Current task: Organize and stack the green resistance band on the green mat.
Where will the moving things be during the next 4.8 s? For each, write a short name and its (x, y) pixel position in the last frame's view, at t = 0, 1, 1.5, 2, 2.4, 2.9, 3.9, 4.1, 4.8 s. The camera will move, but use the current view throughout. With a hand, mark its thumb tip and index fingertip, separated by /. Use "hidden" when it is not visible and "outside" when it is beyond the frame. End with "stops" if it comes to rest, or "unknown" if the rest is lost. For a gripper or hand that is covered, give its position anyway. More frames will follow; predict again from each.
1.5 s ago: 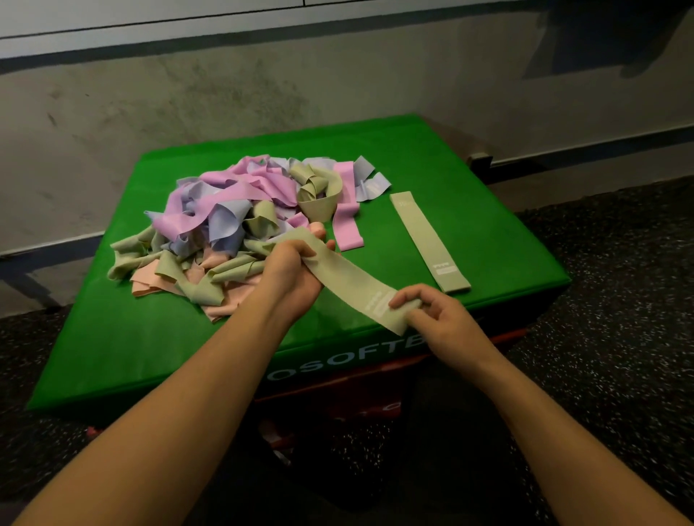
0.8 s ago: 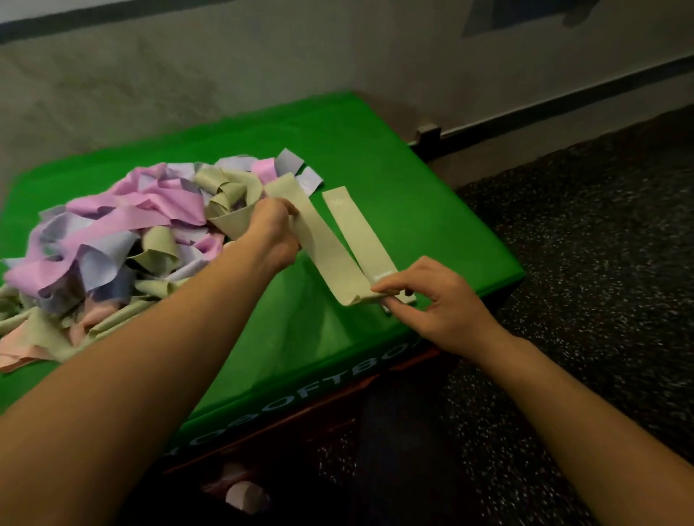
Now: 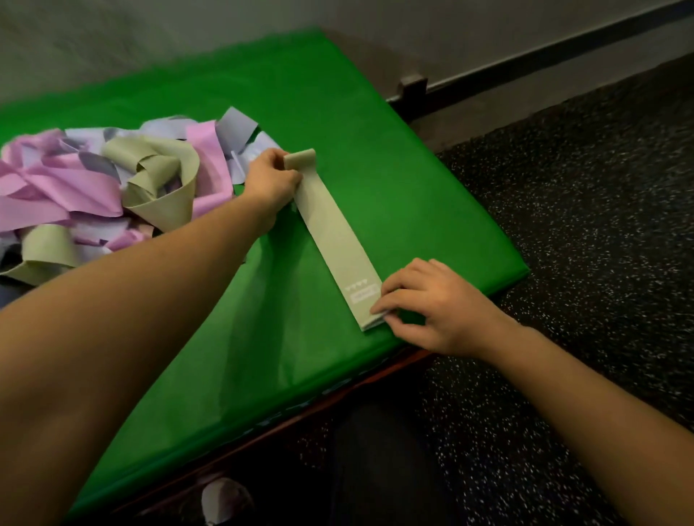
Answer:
green resistance band: (336, 241) (336, 239) (336, 221) stops
green resistance band: (155, 178) (155, 178) (155, 178) (155, 178) (155, 178) (161, 180) (117, 265) (151, 338) (75, 487)
left hand: (294, 176)/(292, 163) (293, 171)/(289, 152) (215, 233)/(224, 222) (47, 346)/(48, 333) (74, 297)/(78, 266) (148, 278)/(114, 224) (17, 315)/outside outside outside
right hand: (386, 318)/(376, 307) (382, 320)/(374, 295) (340, 320)/(325, 310) (208, 344)/(192, 327) (151, 256)/(126, 215) (145, 232)/(163, 217) (90, 260)/(74, 230) (142, 335)/(108, 288) (158, 525)/outside

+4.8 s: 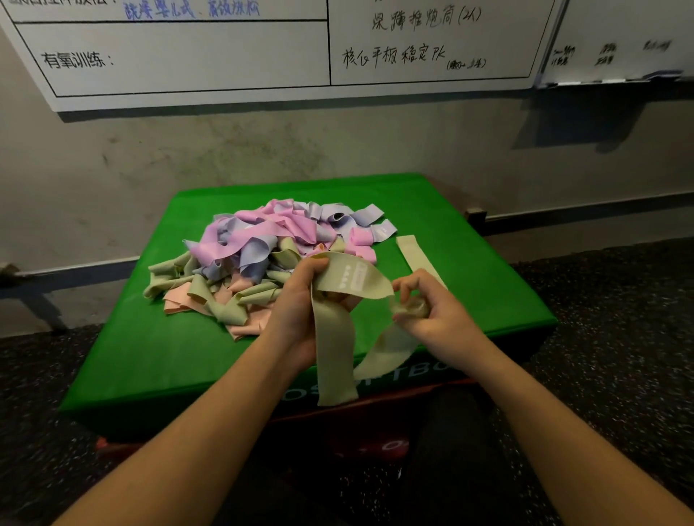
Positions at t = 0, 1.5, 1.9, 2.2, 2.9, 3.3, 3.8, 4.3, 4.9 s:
green resistance band: (352, 309) (387, 296) (373, 322) (373, 316) (379, 305) (407, 283) (436, 276) (426, 280) (424, 285)
left hand: (333, 259)/(346, 259) (370, 295)/(369, 273) (367, 285)/(377, 280) (355, 280)/(363, 268) (350, 252)/(363, 255) (381, 248)/(379, 246) (409, 245)/(404, 229) (409, 236)/(404, 231) (409, 239)/(401, 230)
right hand: (393, 318)/(400, 304) (376, 248)/(379, 241) (397, 242)/(399, 238) (377, 301)/(387, 301) (409, 338)/(411, 314) (468, 316)/(461, 305) (484, 303)/(482, 296) (462, 315)/(455, 311) (460, 323)/(455, 317)

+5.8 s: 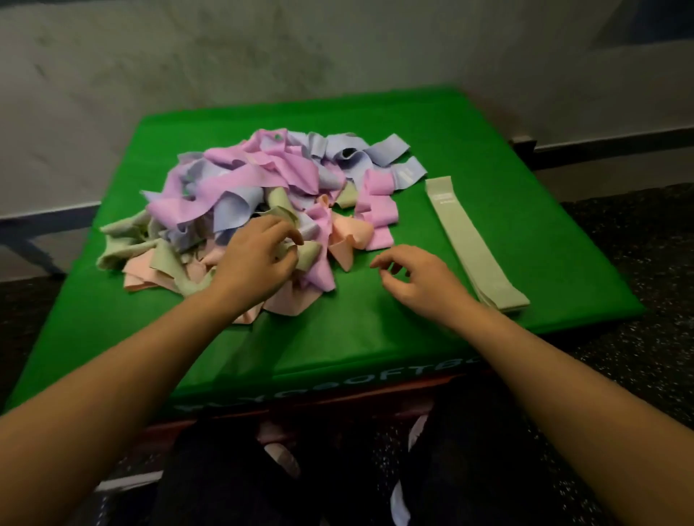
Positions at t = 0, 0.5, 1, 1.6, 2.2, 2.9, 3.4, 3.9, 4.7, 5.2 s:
green resistance band: (347, 195) (347, 195) (337, 201) (359, 165) (373, 185) (413, 214) (390, 313) (390, 366) (379, 385) (381, 414)
left hand: (294, 250)/(296, 246) (339, 214)/(327, 192) (340, 221)/(325, 181) (340, 220)/(327, 180) (353, 215)/(345, 165) (351, 211)/(371, 193) (404, 272)/(415, 265) (332, 274)/(361, 273) (357, 334)/(380, 293) (377, 326)/(408, 320)
right hand: (382, 276)/(372, 268) (342, 194)/(339, 188) (338, 204)/(340, 203) (375, 143)/(373, 146) (390, 165)/(394, 151) (415, 134)/(406, 139) (421, 215)/(416, 241) (449, 287)/(445, 275) (390, 316)/(400, 320) (404, 337)/(400, 304)

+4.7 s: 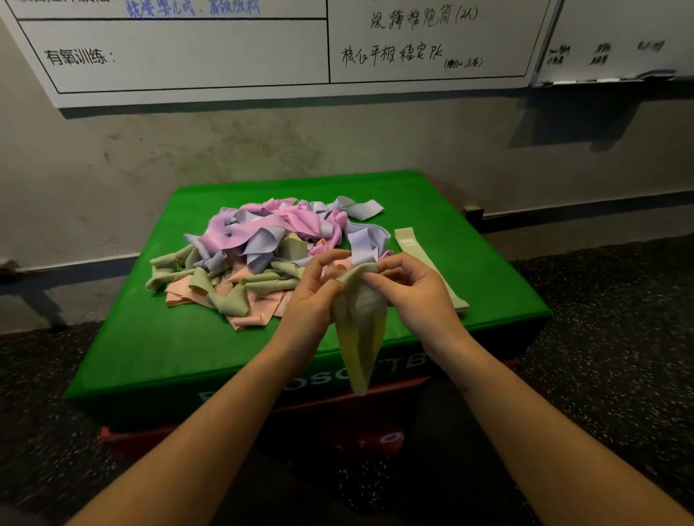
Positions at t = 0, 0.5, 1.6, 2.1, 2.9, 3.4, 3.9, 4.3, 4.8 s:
green resistance band: (360, 323) (362, 343) (380, 300) (378, 269) (422, 259) (432, 252) (431, 269) stops
left hand: (346, 280)/(358, 256) (357, 281)/(373, 273) (371, 257)/(381, 243) (353, 224)/(363, 221) (395, 226)/(399, 223) (408, 224)/(404, 216) (411, 230)/(401, 220) (406, 231)/(401, 219) (392, 250)/(394, 244)
right hand: (364, 276)/(369, 274) (371, 281)/(368, 264) (386, 267)/(394, 253) (402, 314)/(396, 297) (463, 319)/(447, 298) (465, 292)/(461, 288) (458, 311)/(451, 303) (459, 311)/(453, 304) (444, 292)/(436, 286)

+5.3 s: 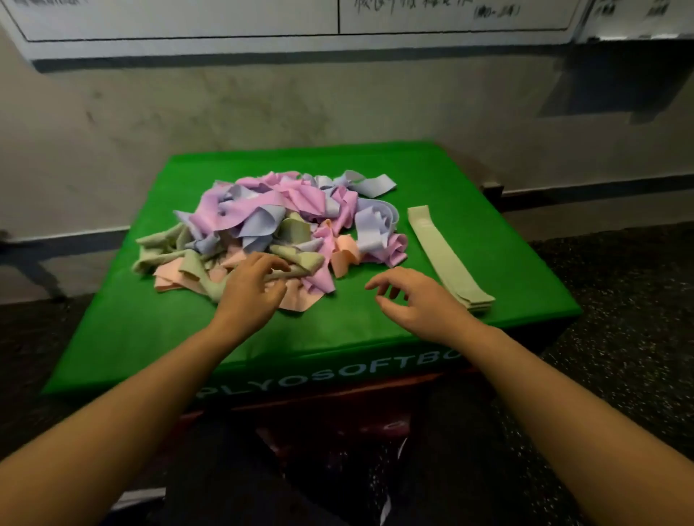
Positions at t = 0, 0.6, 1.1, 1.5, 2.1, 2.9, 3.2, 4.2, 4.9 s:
green resistance band: (295, 261) (295, 261) (285, 263) (316, 271) (335, 297) (359, 337) (367, 339) (357, 321) (356, 327)
left hand: (284, 281)/(285, 274) (252, 298)/(251, 284) (288, 286)/(274, 255) (294, 293)/(277, 255) (329, 285)/(323, 260) (346, 322)/(340, 320) (342, 335)/(346, 321) (305, 291)/(317, 302) (335, 333)/(329, 318)
right hand: (377, 299)/(366, 290) (302, 279)/(304, 265) (295, 268)/(295, 264) (337, 241)/(331, 240) (343, 257)/(336, 257) (380, 297)/(369, 307) (381, 290)/(362, 302) (367, 291)/(363, 289) (351, 289)/(357, 295)

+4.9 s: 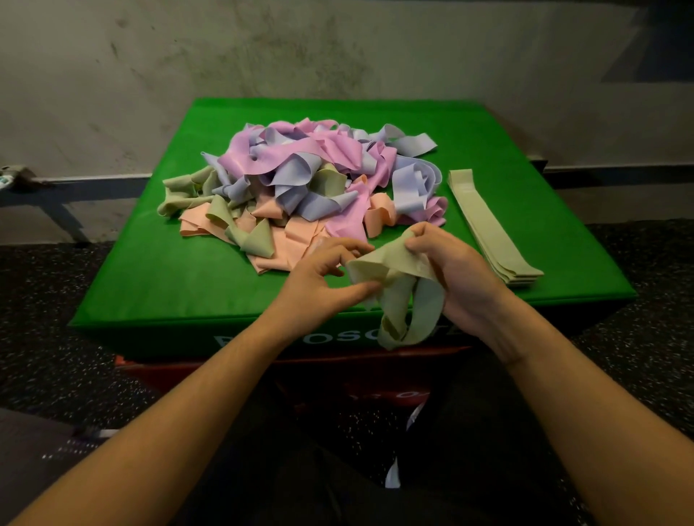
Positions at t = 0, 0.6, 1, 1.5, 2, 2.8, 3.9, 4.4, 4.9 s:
green resistance band: (401, 284) (383, 295) (386, 291) (395, 273) (372, 266) (364, 267) (361, 253) (361, 260) (355, 251)
left hand: (379, 288)/(370, 273) (355, 253)/(356, 243) (372, 250)/(389, 242) (404, 271)/(414, 258) (359, 231)/(374, 229) (320, 214)/(338, 220) (302, 221)/(318, 228) (299, 221)/(311, 220) (302, 211)/(298, 206)
right hand: (400, 242)/(407, 248) (394, 266)/(384, 236) (390, 259)/(407, 226) (396, 228)/(393, 223) (386, 306)/(390, 286) (403, 305)/(419, 301) (430, 287)/(449, 288) (430, 278)/(418, 285) (425, 297)/(422, 281)

